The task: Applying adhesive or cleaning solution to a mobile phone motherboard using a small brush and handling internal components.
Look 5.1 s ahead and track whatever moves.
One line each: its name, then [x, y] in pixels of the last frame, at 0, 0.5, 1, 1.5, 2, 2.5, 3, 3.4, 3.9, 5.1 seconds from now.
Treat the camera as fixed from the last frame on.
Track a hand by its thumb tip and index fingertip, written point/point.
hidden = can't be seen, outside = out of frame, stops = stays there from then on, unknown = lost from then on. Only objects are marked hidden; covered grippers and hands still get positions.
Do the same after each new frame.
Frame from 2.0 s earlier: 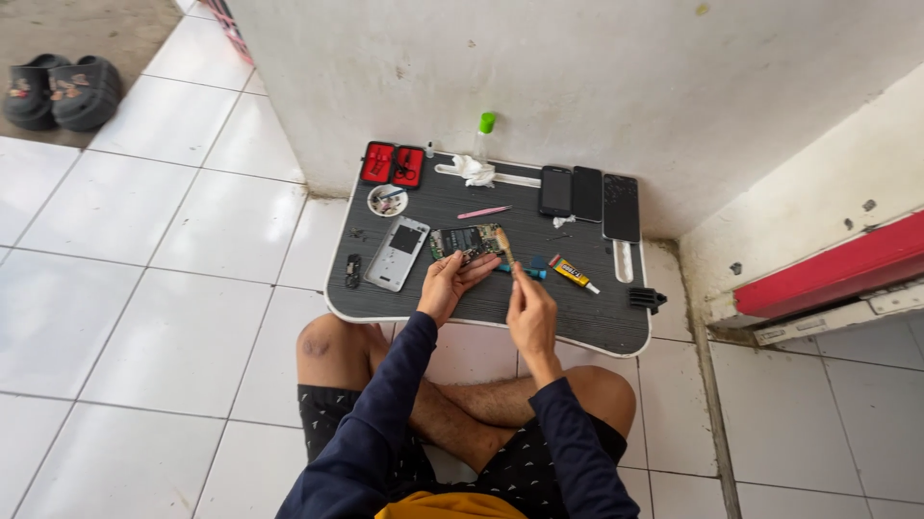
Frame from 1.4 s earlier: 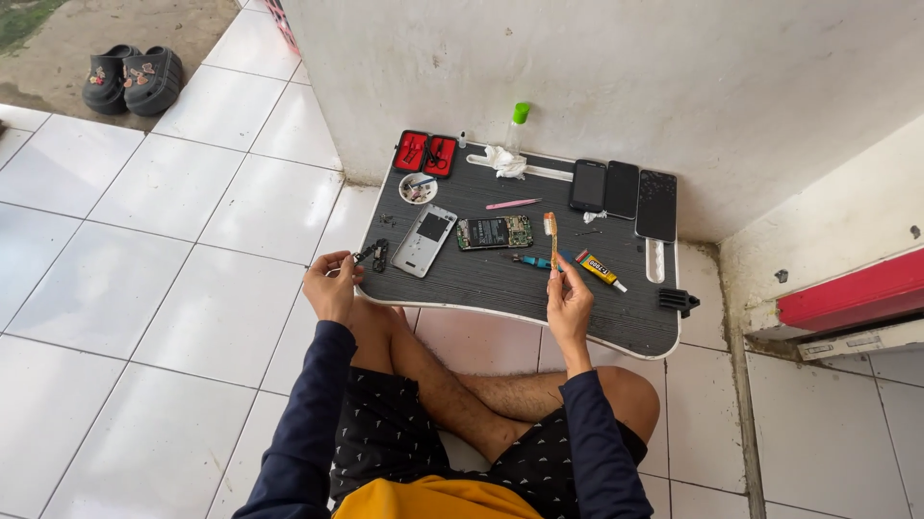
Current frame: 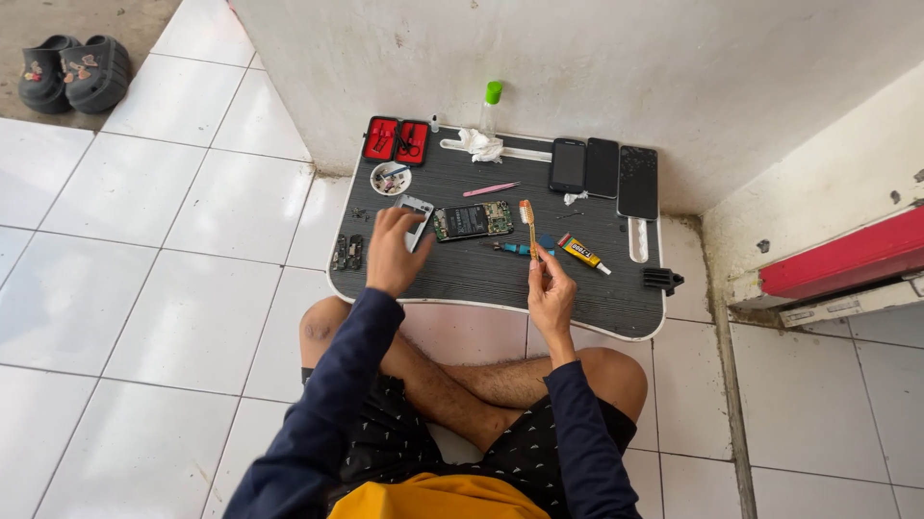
orange toothbrush: [531, 232] [537, 232] [537, 232] [519, 215] [508, 231] stops
teal screwdriver: [515, 248] [515, 248] [525, 250] [526, 219] [528, 211] stops
left hand: [429, 236]/[424, 220] [469, 247]/[458, 205] [468, 229]/[460, 210] [467, 225]/[469, 206] [452, 211]/[462, 200] [449, 208]/[464, 199] [459, 214]/[459, 198] [486, 257]/[473, 203] stops
right hand: [536, 265]/[535, 246] [540, 263]/[538, 246] [540, 264]/[537, 249] [526, 241]/[521, 236] [517, 249]/[522, 236] [484, 265]/[496, 252] [482, 250]/[480, 248] [487, 250]/[484, 250] [484, 255]/[484, 252] [484, 254]/[488, 258]

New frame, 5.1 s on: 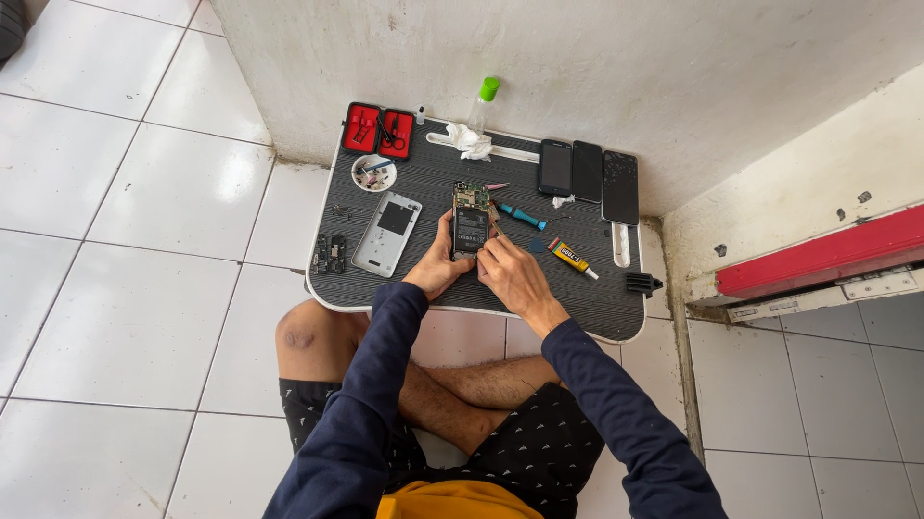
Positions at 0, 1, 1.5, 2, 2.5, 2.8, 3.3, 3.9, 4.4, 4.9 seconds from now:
opened phone with exposed motherboard: [471, 221] [473, 222] [473, 220] [473, 223] [469, 221] [469, 221] [469, 219] [469, 223] [466, 237] [455, 234]
small green circuit board: hidden hidden hidden hidden hidden hidden [487, 266] [527, 267] stops
left hand: [481, 261]/[465, 205] [477, 262]/[462, 208] [480, 263]/[465, 207] [479, 261]/[464, 208] [468, 238]/[460, 206] [462, 231]/[459, 207] [465, 227]/[459, 204] [461, 241]/[449, 216] [463, 253]/[446, 237] [530, 252]/[524, 252]
right hand: [481, 258]/[485, 262] [489, 256]/[486, 255] [486, 259]/[490, 257] [491, 254]/[491, 253] [477, 270]/[478, 259] [470, 263]/[471, 261] [487, 266]/[484, 265] [529, 266]/[530, 265] [544, 260]/[541, 258] [532, 266]/[533, 262]

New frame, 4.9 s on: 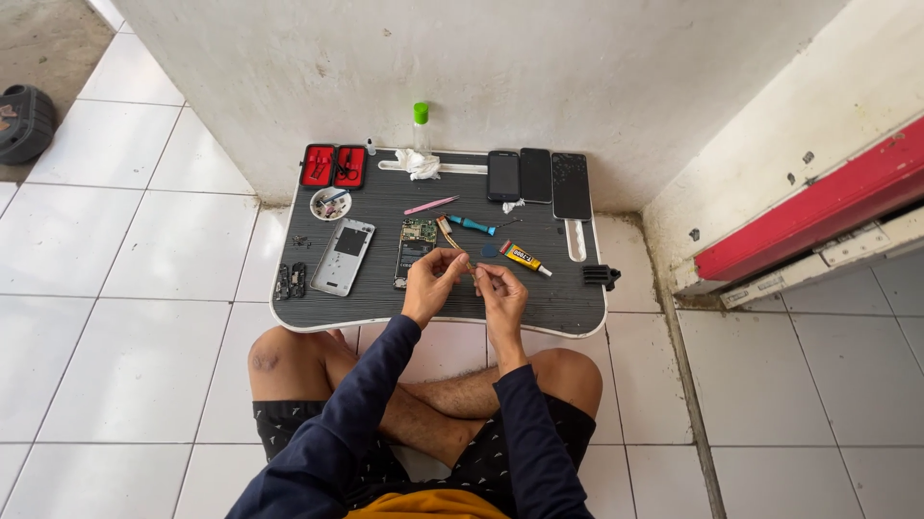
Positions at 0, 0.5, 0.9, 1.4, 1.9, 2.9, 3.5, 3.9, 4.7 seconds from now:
small green circuit board: [471, 265] [455, 251] [395, 237] [377, 242] stops
left hand: [469, 256]/[467, 257] [451, 250]/[452, 247] [392, 238]/[395, 246] [374, 245]/[378, 248] [368, 237]/[374, 240] stops
right hand: [477, 270]/[477, 266] [480, 269]/[479, 261] [476, 253]/[473, 239] [361, 158]/[368, 146] [366, 145]/[373, 144] [365, 151]/[369, 144] [371, 142]/[373, 142] [371, 143]/[378, 141] [386, 144]/[380, 143]

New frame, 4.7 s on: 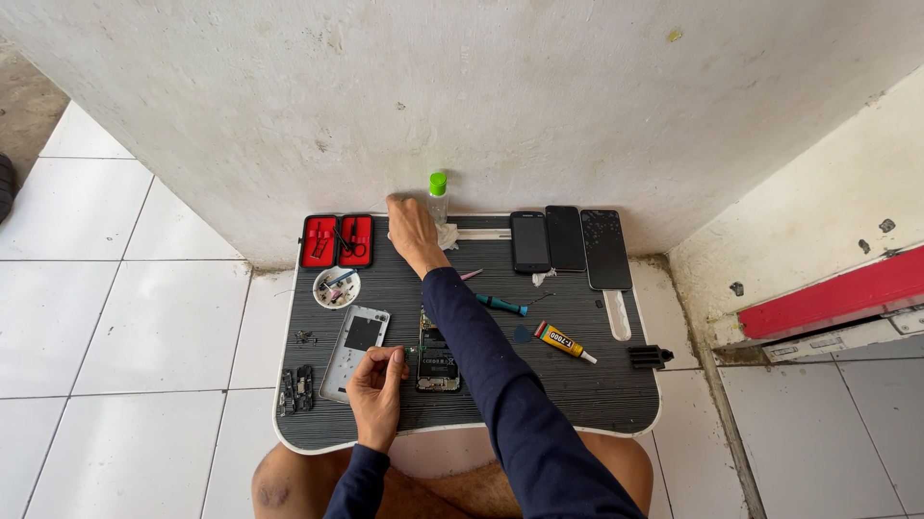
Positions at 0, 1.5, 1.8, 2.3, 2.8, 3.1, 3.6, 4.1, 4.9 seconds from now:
orange toothbrush: [481, 338] [481, 338] [481, 338] [481, 338] [494, 337] [515, 355] [556, 381] [544, 400] [516, 390]
small green circuit board: [410, 350] [433, 342] [447, 345] [436, 369] [414, 366] [430, 369] [487, 350] [480, 342] [491, 358]
left hand: [399, 353]/[404, 359] [427, 345]/[433, 353] [444, 351]/[450, 355] [429, 373]/[433, 377] [408, 369]/[413, 376] [424, 373]/[430, 380] [485, 352]/[482, 356] [470, 342]/[472, 350] [484, 360]/[490, 366]
right hand: [404, 215]/[397, 215] [453, 364]/[438, 350] [465, 379]/[449, 354] [502, 391]/[504, 366] [466, 315]/[472, 307] [484, 325]/[479, 309] [545, 358]/[554, 348] [536, 362]/[524, 351] [513, 372]/[501, 350]

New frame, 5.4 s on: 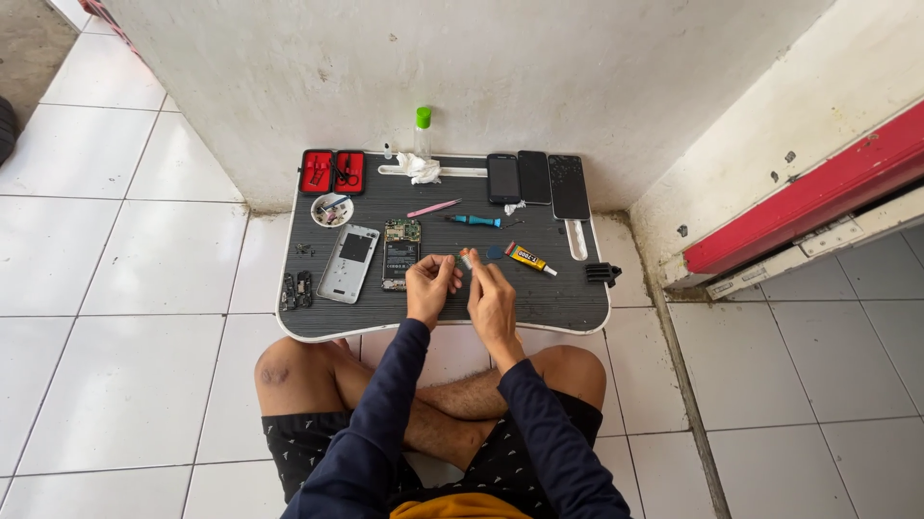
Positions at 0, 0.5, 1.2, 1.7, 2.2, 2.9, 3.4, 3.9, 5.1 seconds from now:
orange toothbrush: [478, 275] [475, 271] [475, 271] [495, 282] [490, 280] [508, 279] [497, 282] stops
right hand: [475, 274]/[468, 252] [474, 273]/[467, 250] [474, 269]/[469, 247] [474, 273]/[468, 253] [470, 270]/[466, 275] [486, 263]/[476, 251] [476, 266]/[468, 255] [472, 268]/[464, 258] [469, 270]/[462, 261]

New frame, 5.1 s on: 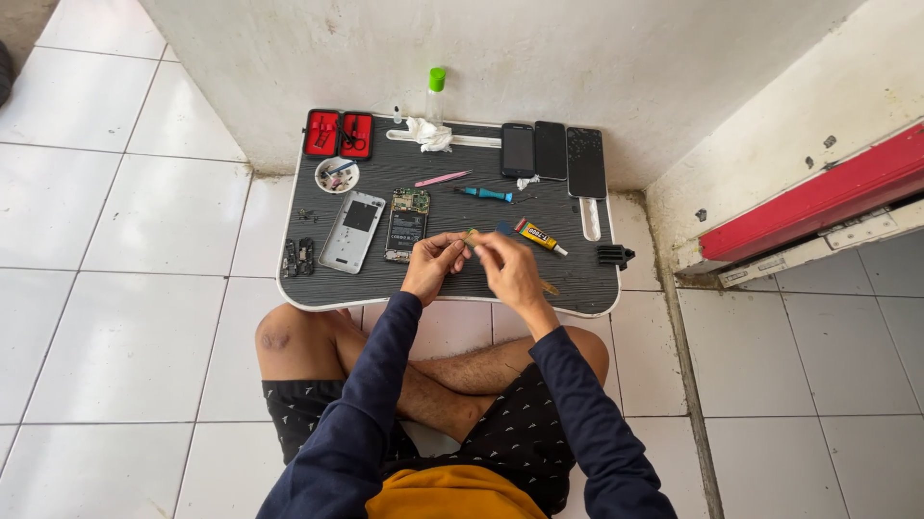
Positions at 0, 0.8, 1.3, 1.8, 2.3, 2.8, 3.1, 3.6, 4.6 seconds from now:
orange toothbrush: [508, 261] [513, 264] [509, 260] [508, 247] [499, 246] [500, 245] [499, 245] [500, 240] [510, 248]
right hand: [477, 246]/[470, 237] [485, 245]/[479, 236] [479, 245]/[472, 236] [484, 233]/[489, 226] [477, 226]/[473, 238] [469, 225]/[469, 230] [474, 223]/[469, 234] [470, 227]/[472, 231] [487, 222]/[485, 231]

